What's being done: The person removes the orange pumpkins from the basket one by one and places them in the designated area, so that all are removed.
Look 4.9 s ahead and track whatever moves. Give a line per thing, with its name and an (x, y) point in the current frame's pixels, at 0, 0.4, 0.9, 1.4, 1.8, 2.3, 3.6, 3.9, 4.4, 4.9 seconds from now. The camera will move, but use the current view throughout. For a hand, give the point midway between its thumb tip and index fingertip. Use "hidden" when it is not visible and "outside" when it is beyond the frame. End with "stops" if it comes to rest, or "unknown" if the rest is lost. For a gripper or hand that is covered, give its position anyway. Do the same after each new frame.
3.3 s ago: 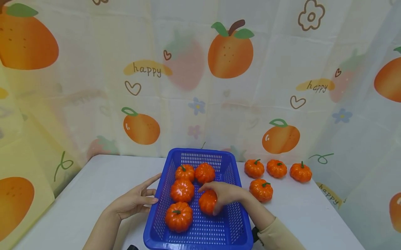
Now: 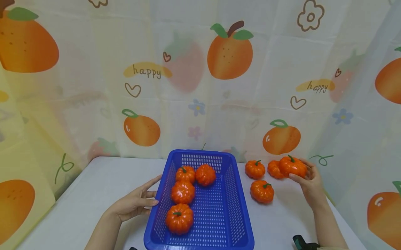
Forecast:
small orange pumpkin: (293, 168) (299, 175) (296, 180) (289, 190) (288, 192) stops
right hand: (289, 165) (295, 172) (293, 179) (287, 187) (286, 189) (285, 189) (269, 161) (249, 164) (215, 177) (190, 193)

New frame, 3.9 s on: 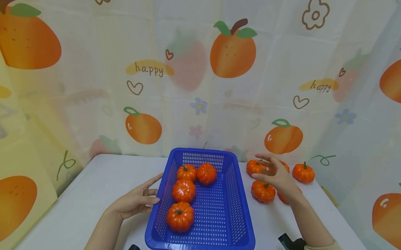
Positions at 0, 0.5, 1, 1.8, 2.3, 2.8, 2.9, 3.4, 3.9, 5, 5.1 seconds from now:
small orange pumpkin: (180, 217) (180, 217) (180, 217) (180, 218) (181, 228) (186, 228) (187, 228) (191, 220) (197, 202) (244, 163) (251, 161)
right hand: (251, 164) (217, 176) (191, 192) (179, 212) (183, 225) (183, 227) (184, 227) (185, 218) (192, 198) (241, 158) (248, 156)

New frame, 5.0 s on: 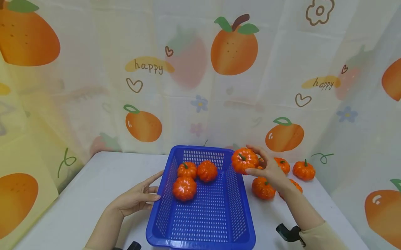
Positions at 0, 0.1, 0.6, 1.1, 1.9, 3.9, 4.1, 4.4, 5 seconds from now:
small orange pumpkin: (245, 161) (252, 159) (286, 155) (309, 166) (318, 185) (316, 192) stops
right hand: (242, 157) (249, 154) (283, 150) (307, 159) (317, 176) (318, 184) (321, 182) (324, 172) (296, 142)

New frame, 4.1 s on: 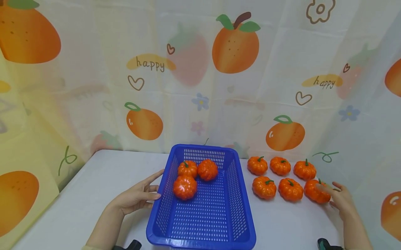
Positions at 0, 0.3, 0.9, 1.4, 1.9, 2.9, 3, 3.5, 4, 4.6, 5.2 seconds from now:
small orange pumpkin: (185, 187) (185, 187) (185, 187) (185, 187) (185, 187) (185, 187) (185, 187) (184, 189) (191, 196) (191, 189) (196, 162)
right hand: (322, 181) (325, 172) (297, 141) (252, 119) (208, 127) (179, 173) (179, 176) (181, 187) (187, 194) (185, 188) (191, 161)

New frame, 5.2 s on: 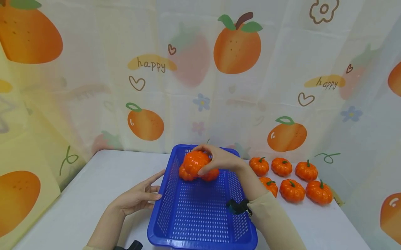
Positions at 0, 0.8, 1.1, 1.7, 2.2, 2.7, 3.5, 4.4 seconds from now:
small orange pumpkin: (197, 163) (221, 150) (234, 149) (259, 157) (270, 176) (274, 200) (276, 217) (278, 218)
right hand: (192, 162) (219, 147) (232, 144) (259, 156) (269, 174) (273, 198) (273, 212) (277, 211)

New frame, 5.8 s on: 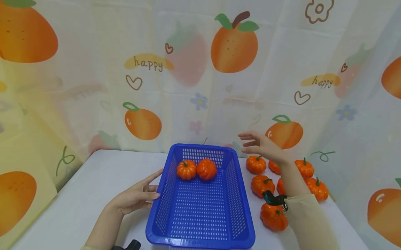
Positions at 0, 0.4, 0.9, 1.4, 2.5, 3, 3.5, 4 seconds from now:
small orange pumpkin: (207, 169) (207, 169) (207, 169) (207, 169) (210, 171) (203, 157) (210, 147) (226, 140)
right hand: (236, 143) (210, 136) (198, 150) (197, 162) (201, 169) (197, 154) (207, 147) (225, 136)

